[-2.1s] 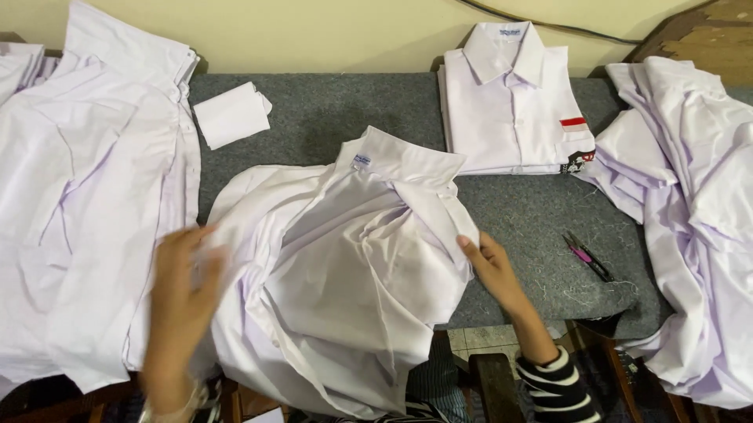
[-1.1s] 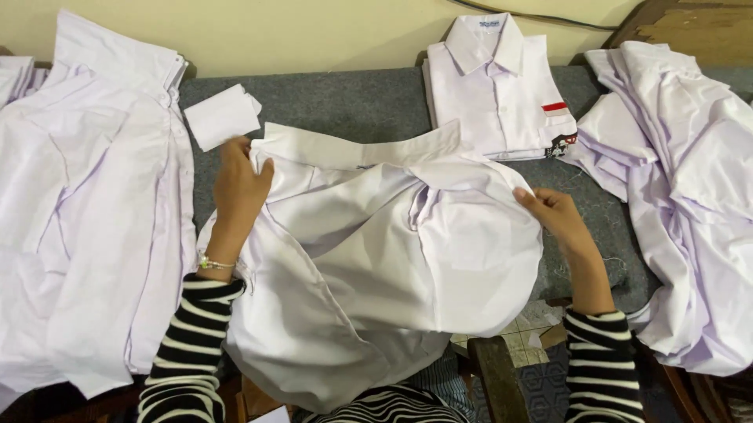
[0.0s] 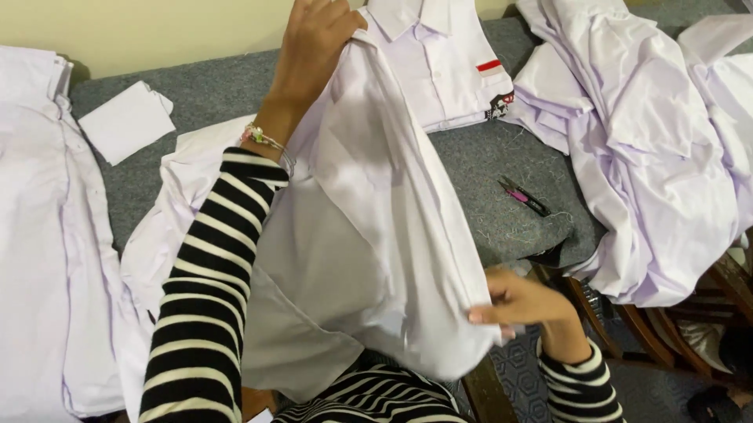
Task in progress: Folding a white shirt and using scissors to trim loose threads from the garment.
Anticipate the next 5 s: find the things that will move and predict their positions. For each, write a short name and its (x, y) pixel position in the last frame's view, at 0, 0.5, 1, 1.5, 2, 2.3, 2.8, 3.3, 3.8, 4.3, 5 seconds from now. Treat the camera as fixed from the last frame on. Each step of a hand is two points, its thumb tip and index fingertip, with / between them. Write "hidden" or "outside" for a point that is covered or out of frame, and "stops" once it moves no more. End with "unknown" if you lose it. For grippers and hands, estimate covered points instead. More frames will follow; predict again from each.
white collared shirt: (341, 229) (342, 250) (329, 239) (334, 246) (331, 238) (335, 230) (321, 219) (322, 224) (333, 233) (338, 233) (324, 220)
left hand: (353, 24)/(359, 31) (406, 126)/(417, 101) (352, 131)/(346, 122) (312, 142)/(296, 122) (299, 84)/(291, 93) (254, 102)/(230, 101) (193, 117)/(198, 111) (193, 95)/(161, 76) (375, 166)/(355, 173) (353, 184)/(346, 159) (413, 203)/(413, 196)
right hand: (471, 317)/(466, 322) (528, 366)/(556, 375) (442, 186)/(444, 172) (481, 226)/(481, 227) (434, 136)/(446, 169) (444, 82)/(444, 108) (441, 73)/(440, 97) (396, 68)/(412, 81) (419, 80)/(416, 78) (439, 122)/(450, 120) (407, 156)/(411, 149)

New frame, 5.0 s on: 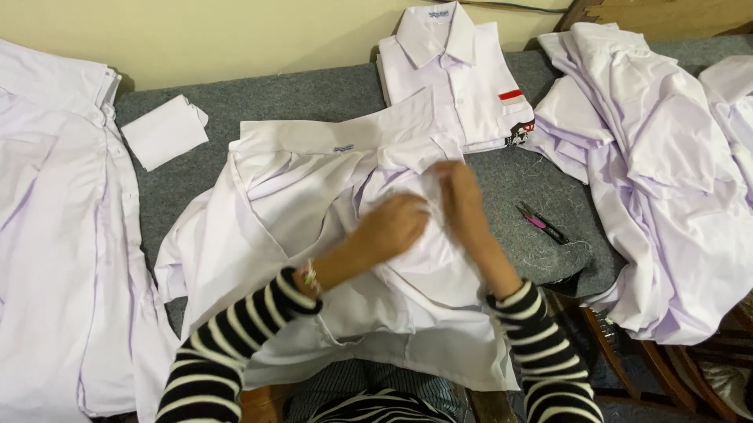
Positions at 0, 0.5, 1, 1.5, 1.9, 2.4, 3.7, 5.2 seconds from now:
white collared shirt: (341, 235) (354, 257) (363, 234) (349, 228) (357, 248) (350, 250) (359, 247) (353, 246)
pink and black thread snips: (540, 222) (540, 222) (544, 221) (520, 205) (466, 197) (457, 207) (479, 220) (477, 206)
left hand: (429, 224)/(429, 217) (418, 235)/(414, 179) (489, 251)/(502, 229) (443, 201)/(450, 193) (435, 196)/(433, 192) (435, 204)/(432, 199) (452, 202)/(457, 184) (408, 221)/(427, 211)
right hand: (426, 178)/(429, 172) (439, 226)/(446, 190) (537, 231)/(555, 218) (516, 217)/(523, 208) (458, 206)/(466, 189) (456, 210)/(457, 202) (452, 211)/(462, 200) (464, 209)/(465, 201)

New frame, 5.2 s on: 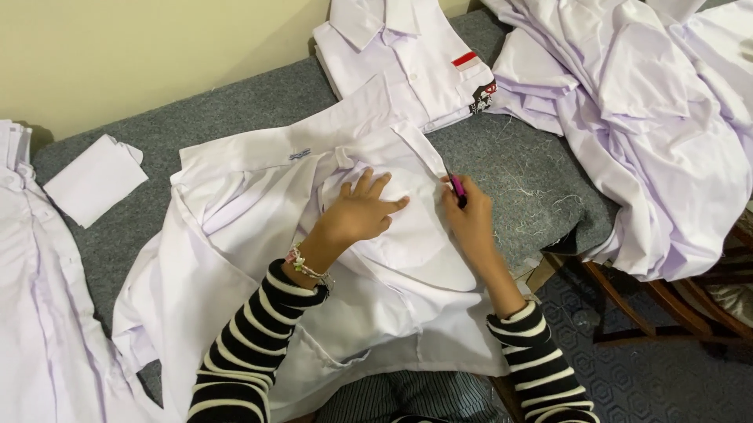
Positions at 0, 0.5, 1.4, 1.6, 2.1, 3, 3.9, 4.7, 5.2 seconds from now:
pink and black thread snips: (456, 187) (451, 186) (445, 188) (440, 189) (431, 187) (409, 184) (400, 183) (401, 185) (432, 175)
left hand: (388, 218)/(405, 203) (373, 178)/(381, 173) (387, 174)/(383, 174) (389, 174)/(385, 169) (386, 165)/(380, 166) (377, 167)/(375, 168) (376, 166)/(376, 169) (378, 164)/(376, 169) (387, 161)/(387, 164)
right hand: (443, 192)/(442, 183) (440, 196)/(438, 187) (440, 199)/(438, 186) (439, 200)/(437, 187) (413, 197)/(433, 183) (394, 188)/(407, 175) (394, 189)/(400, 174) (394, 190)/(398, 178) (409, 172)/(418, 167)

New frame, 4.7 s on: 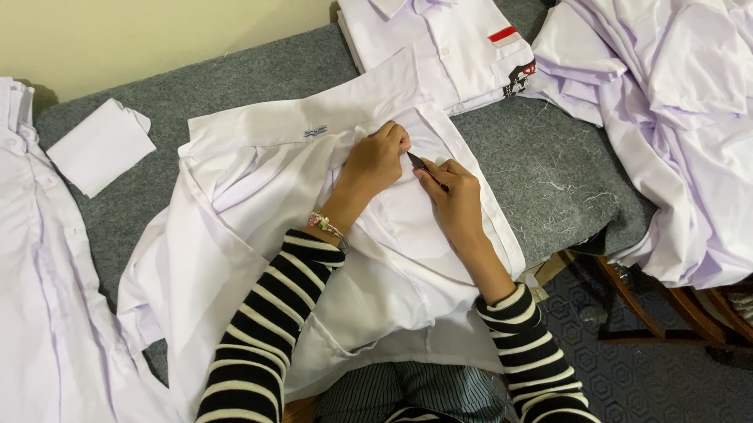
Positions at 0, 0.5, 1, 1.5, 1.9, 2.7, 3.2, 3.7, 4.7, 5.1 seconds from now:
white collared shirt: (349, 247) (346, 242) (345, 240) (345, 240) (340, 239) (342, 241) (340, 243) stops
pink and black thread snips: (425, 169) (460, 160) (460, 159) (521, 141) (522, 141) (458, 155) (465, 154) (409, 189) (419, 191) (415, 192)
left hand: (401, 145)/(398, 150) (412, 142)/(412, 145) (428, 150)/(426, 150) (386, 144)/(381, 152) (390, 157)/(405, 144) (398, 137)/(390, 146) (432, 156)/(426, 151) (371, 197)/(374, 193) (367, 180)/(367, 183) (381, 169)/(386, 169)
right hand: (417, 173)/(422, 160) (435, 155)/(444, 150) (428, 159)/(433, 161) (497, 148)/(489, 145) (501, 148)/(506, 137) (445, 163)/(448, 154) (434, 150)/(439, 171) (396, 189)/(388, 182) (410, 200)/(406, 183) (408, 200)/(412, 195)

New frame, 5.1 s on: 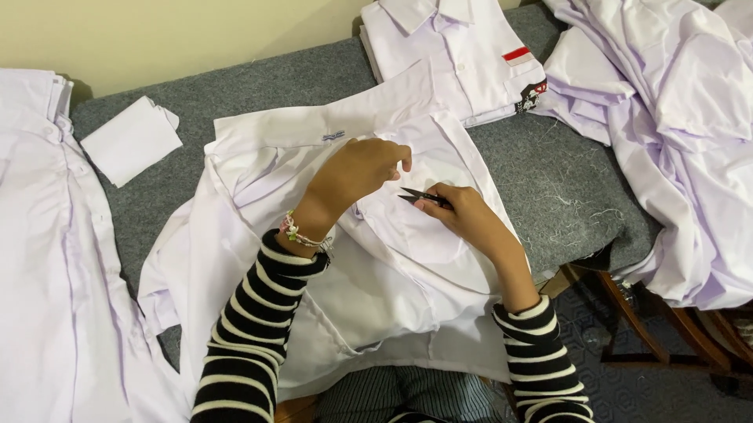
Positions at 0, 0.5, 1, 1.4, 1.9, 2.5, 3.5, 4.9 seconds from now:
pink and black thread snips: (426, 197) (425, 198) (425, 199) (426, 197) (463, 173) (523, 153) (478, 172) (444, 182)
left hand: (395, 173)/(400, 174) (395, 172)/(404, 167) (398, 171)/(404, 165) (396, 169)/(403, 162) (421, 171)/(423, 148) (392, 180)/(385, 175) (362, 206)/(353, 212) (351, 200)/(352, 205)
right hand: (419, 205)/(423, 200) (417, 203)/(422, 203) (414, 203)/(420, 202) (416, 201)/(420, 200) (425, 189)/(432, 172) (488, 161)/(490, 160) (454, 183)/(453, 175) (429, 180)/(427, 179)

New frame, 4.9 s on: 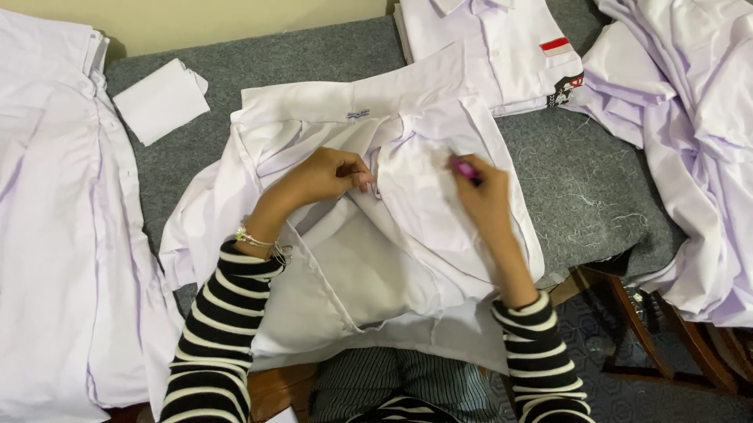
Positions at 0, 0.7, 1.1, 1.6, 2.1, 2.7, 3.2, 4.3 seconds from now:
white collared shirt: (365, 223) (370, 224) (364, 228) (367, 234) (364, 231) (371, 226) (356, 165) (368, 182)
pink and black thread snips: (465, 169) (444, 230) (449, 292) (386, 328) (451, 266) (488, 127) outside (468, 186)
left hand: (370, 178)/(370, 184) (384, 171)/(373, 175) (388, 169)/(376, 173) (387, 165)/(376, 172) (381, 162)/(371, 159) (288, 133)/(263, 142) outside (364, 142)/(350, 147)
right hand: (450, 166)/(448, 165) (435, 243)/(429, 243) (440, 302)/(442, 293) (392, 333)/(403, 321) (440, 274)/(444, 269) (461, 146)/(484, 133) outside (444, 199)/(460, 206)

